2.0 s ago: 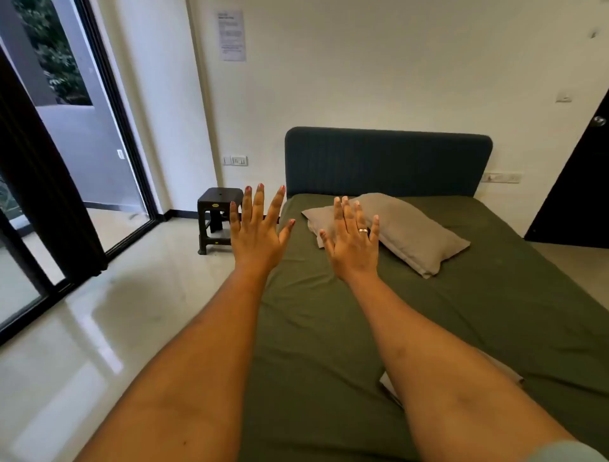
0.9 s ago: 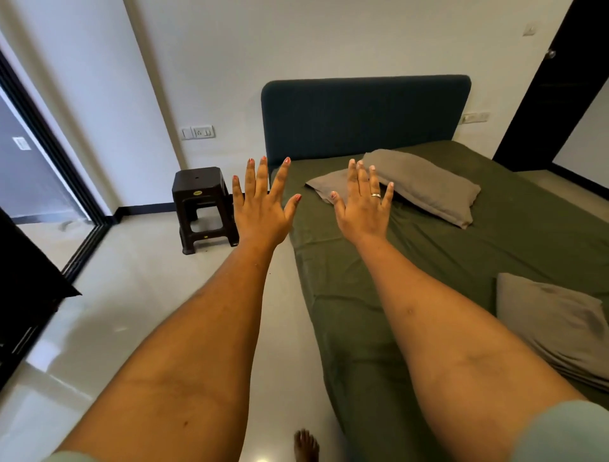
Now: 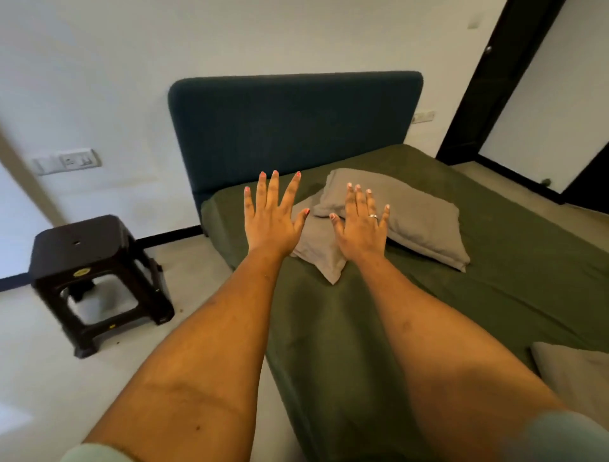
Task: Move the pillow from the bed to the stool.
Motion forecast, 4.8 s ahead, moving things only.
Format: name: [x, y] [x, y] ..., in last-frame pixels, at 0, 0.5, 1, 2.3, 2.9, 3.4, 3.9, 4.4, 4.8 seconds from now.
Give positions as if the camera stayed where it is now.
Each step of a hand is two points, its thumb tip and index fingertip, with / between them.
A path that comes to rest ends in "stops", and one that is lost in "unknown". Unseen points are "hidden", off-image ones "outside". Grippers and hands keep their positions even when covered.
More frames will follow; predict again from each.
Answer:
large taupe pillow: [400, 213] [400, 213] [400, 213] [377, 205] [353, 211] [331, 193] [217, 166] [44, 180] outside
left hand: [308, 206]/[295, 171] [311, 170]/[307, 149] [341, 175]/[337, 161] [349, 194]/[347, 194] [319, 185]/[319, 186] [273, 174]/[275, 174] [142, 166]/[140, 164] outside outside
right hand: [332, 214]/[351, 184] [326, 176]/[343, 160] [356, 181]/[372, 175] [410, 212]/[401, 228] [398, 227]/[401, 240] [376, 182]/[381, 191] [269, 149]/[279, 160] [111, 154]/[127, 162] [55, 164]/[72, 168]

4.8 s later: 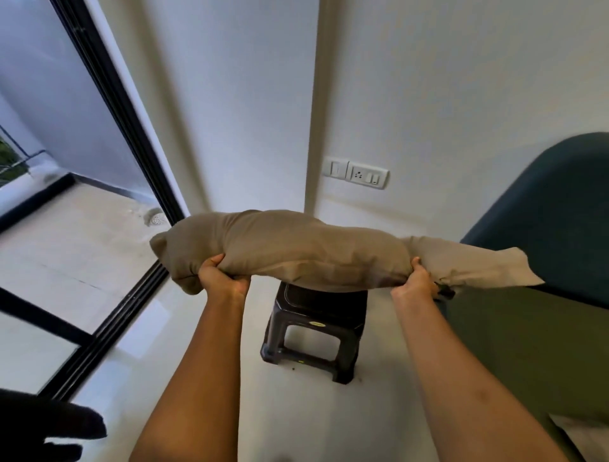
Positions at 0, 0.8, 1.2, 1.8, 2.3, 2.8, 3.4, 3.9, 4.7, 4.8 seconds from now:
large taupe pillow: [324, 255] [321, 289] [230, 324] stops
wrinkled taupe pillow: [585, 438] [585, 438] [585, 438] [585, 438] [585, 438] [585, 438] outside outside [588, 394] [547, 351]
left hand: [226, 259]/[226, 246] [253, 296]/[234, 309] [321, 306]/[301, 286] [426, 310]/[422, 288] outside outside outside outside outside outside/[574, 289]
right hand: [407, 256]/[417, 263] [342, 327]/[343, 338] [323, 308]/[334, 286] [437, 334]/[453, 309] outside outside outside outside outside outside

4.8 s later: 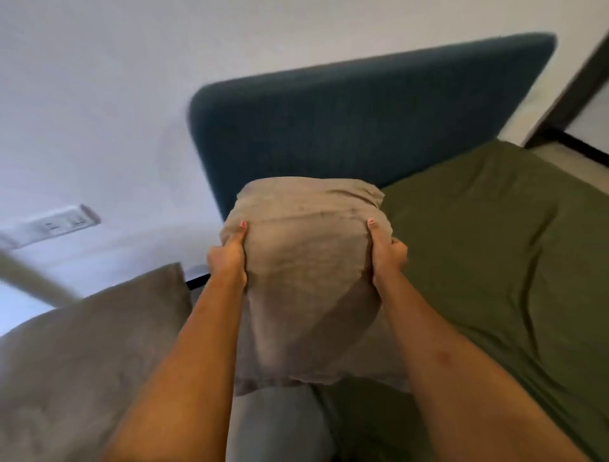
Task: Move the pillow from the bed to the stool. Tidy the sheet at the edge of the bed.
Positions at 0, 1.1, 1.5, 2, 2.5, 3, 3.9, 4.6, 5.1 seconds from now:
wrinkled taupe pillow: [306, 271] [134, 350] [124, 353] [116, 361] [116, 361] [116, 361] [116, 361] hidden hidden
olive green bed sheet: [504, 276] [504, 276] [504, 276] [504, 276] [504, 276] [504, 276] [372, 255] [373, 264] [355, 262]
left hand: [242, 219]/[228, 245] outside outside [1, 403]/outside [42, 384]/[1, 371] [193, 331]/[186, 323] [282, 274]/[270, 284] [276, 298]/[273, 302] [266, 289]/[265, 295]
right hand: [372, 219]/[379, 237] outside outside [5, 403]/[6, 354] [69, 385]/[67, 351] [209, 336]/[218, 321] [284, 283]/[295, 283] [284, 296]/[284, 299] [269, 296]/[269, 296]

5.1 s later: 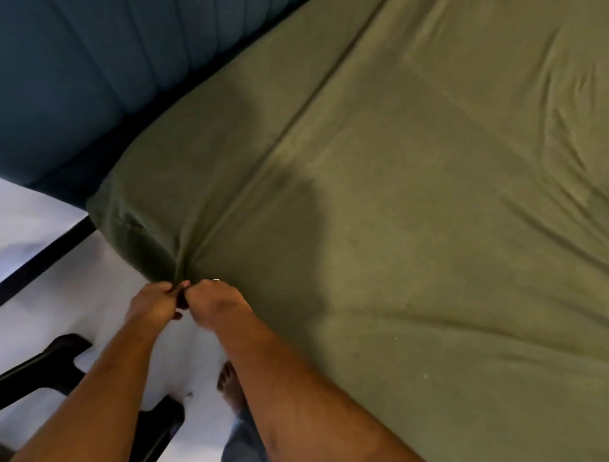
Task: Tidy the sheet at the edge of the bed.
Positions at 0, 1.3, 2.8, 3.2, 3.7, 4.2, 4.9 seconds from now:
olive green bed sheet: [400, 210] [296, 159] [404, 256] [509, 389] outside outside outside
left hand: [179, 281]/[182, 294] [87, 227]/[91, 232] [290, 350]/[288, 360] [386, 433]/[376, 446] outside outside outside
right hand: [193, 299]/[192, 292] [104, 207]/[116, 215] [305, 344]/[313, 345] outside/[405, 456] outside outside outside

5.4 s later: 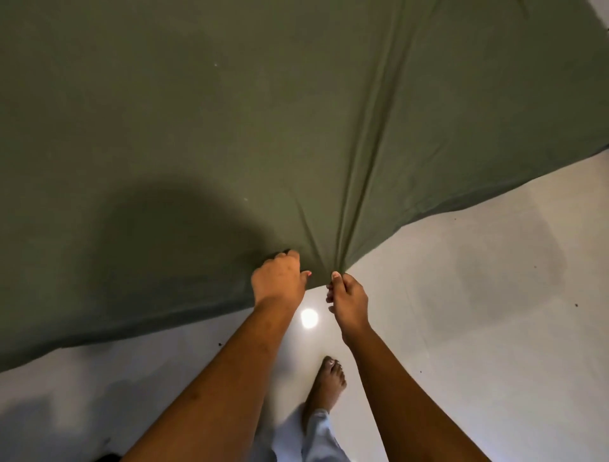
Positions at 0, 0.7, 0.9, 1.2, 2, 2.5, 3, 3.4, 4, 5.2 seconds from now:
olive green bed sheet: [266, 138] [317, 126] [326, 121] [343, 119] [410, 83] [445, 73] [476, 59] [492, 60] [522, 53] [584, 47]
left hand: [307, 264]/[292, 259] [365, 224]/[350, 217] [384, 219]/[371, 212] [409, 220]/[397, 214] [476, 186]/[461, 179] [542, 152]/[526, 148] [573, 146]/[555, 143] [586, 139]/[567, 137] outside/[590, 115] outside
right hand: [337, 275]/[328, 290] [399, 193]/[391, 208] [412, 203]/[404, 217] [423, 213]/[414, 226] [497, 196]/[491, 207] [562, 148]/[538, 164] [579, 168]/[559, 176] outside/[588, 144] outside outside

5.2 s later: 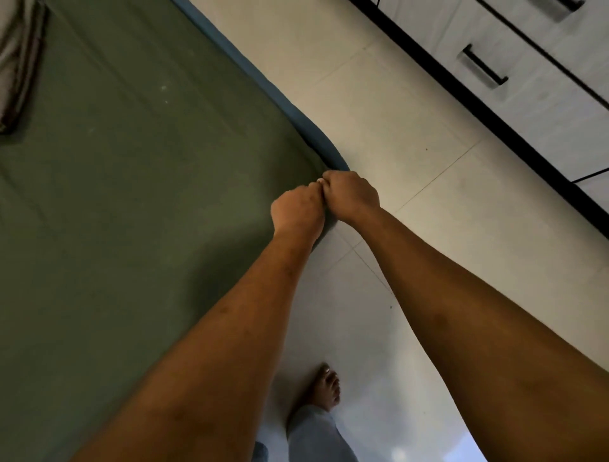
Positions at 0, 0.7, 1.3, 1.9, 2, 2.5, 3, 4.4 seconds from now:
olive green bed sheet: [128, 195] [99, 175] [77, 140] [71, 129] [67, 122] [43, 111] [60, 115] [59, 36]
left hand: [310, 190]/[311, 189] [271, 106]/[252, 132] [253, 90]/[241, 112] [241, 84]/[243, 97] [245, 81]/[244, 95] [220, 34]/[207, 61] outside/[166, 9] outside
right hand: [327, 175]/[328, 186] [281, 118]/[285, 121] [269, 99]/[277, 109] [229, 43]/[238, 57] [232, 40]/[240, 56] [187, 29]/[207, 39] outside outside

